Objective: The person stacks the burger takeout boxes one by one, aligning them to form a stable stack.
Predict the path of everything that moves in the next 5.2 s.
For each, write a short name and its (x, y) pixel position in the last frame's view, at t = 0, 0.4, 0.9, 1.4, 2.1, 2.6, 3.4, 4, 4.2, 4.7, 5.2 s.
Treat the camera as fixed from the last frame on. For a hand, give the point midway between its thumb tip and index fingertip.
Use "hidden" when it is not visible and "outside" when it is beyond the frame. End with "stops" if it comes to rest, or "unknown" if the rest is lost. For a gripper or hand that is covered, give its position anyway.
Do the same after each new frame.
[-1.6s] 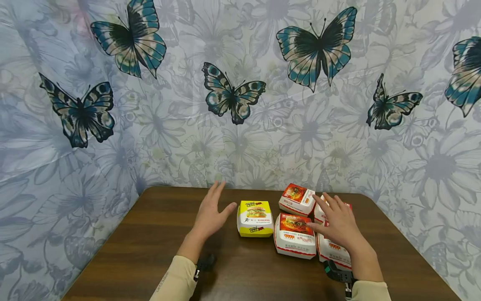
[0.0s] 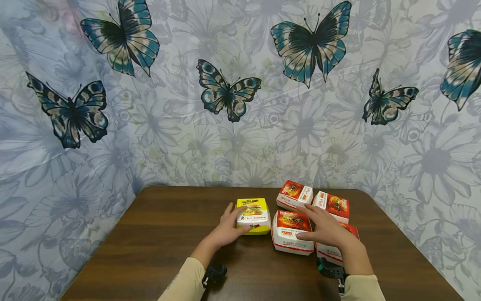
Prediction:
yellow burger box: (253, 217) (251, 217) (249, 221) (248, 231) (249, 230) (250, 232) (252, 233) (255, 235) (255, 237) (258, 246) (258, 246)
red and white burger box: (293, 232) (293, 232) (293, 232) (293, 233) (293, 233) (292, 230) (291, 216) (280, 213) (273, 214) (262, 217) (259, 219)
left hand: (248, 219) (246, 223) (242, 225) (241, 227) (237, 225) (238, 228) (241, 228) (244, 230) (245, 230) (246, 231) (249, 232)
right hand: (297, 224) (297, 227) (297, 232) (298, 232) (298, 232) (297, 229) (298, 214) (287, 213) (280, 214) (270, 219) (266, 218)

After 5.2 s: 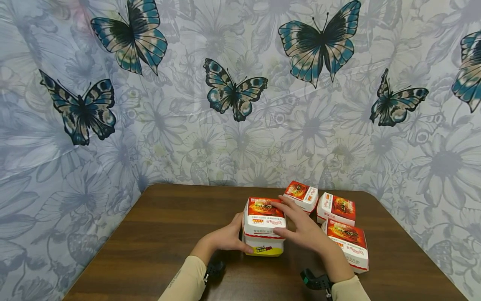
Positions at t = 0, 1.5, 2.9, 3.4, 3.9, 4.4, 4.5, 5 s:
red and white burger box: (345, 245) (345, 245) (345, 245) (344, 245) (343, 244) (341, 242) (340, 240) (335, 223)
left hand: (254, 231) (242, 217) (247, 211) stops
right hand: (272, 218) (283, 212) (345, 229) (348, 237) (347, 239) (346, 237) (344, 235) (340, 222)

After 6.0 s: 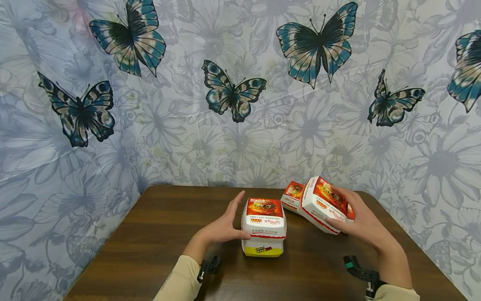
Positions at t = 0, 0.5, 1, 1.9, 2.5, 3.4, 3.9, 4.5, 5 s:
red and white burger box: (324, 205) (320, 195) (310, 191) (286, 194) (273, 201) (268, 202) stops
right hand: (330, 204) (328, 197) (319, 195) (295, 198) (283, 202) (276, 205) stops

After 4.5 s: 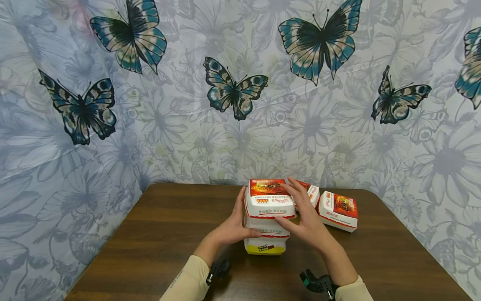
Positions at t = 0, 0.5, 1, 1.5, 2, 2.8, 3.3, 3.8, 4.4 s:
red and white burger box: (338, 211) (338, 211) (338, 211) (338, 211) (338, 211) (337, 210) (337, 211) (335, 217) (333, 220)
right hand: (279, 203) (281, 201) (293, 196) (326, 185) (338, 190) (344, 203) (343, 208) (344, 214) (343, 215)

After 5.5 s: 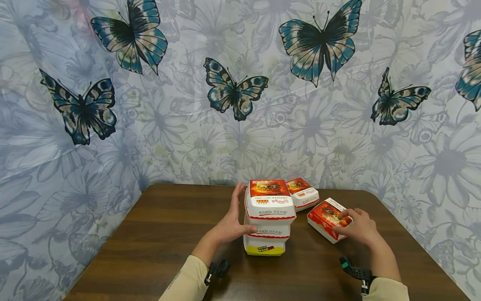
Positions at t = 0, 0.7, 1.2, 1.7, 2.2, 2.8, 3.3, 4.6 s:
red and white burger box: (330, 220) (327, 219) (326, 226) (319, 228) (318, 229) (318, 230) (316, 230) (320, 203)
right hand: (339, 225) (332, 215) (327, 222) (324, 226) (318, 220) (324, 232) (324, 232) (333, 206)

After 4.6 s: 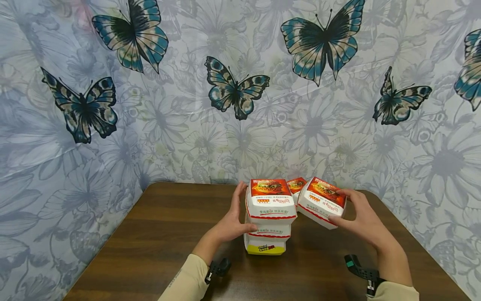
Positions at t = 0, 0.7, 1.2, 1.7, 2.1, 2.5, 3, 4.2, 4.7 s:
red and white burger box: (322, 202) (318, 174) (291, 176) (279, 175) (274, 176) stops
right hand: (334, 206) (335, 181) (308, 175) (294, 175) (288, 174) (287, 176) (286, 175) (307, 171) (307, 190)

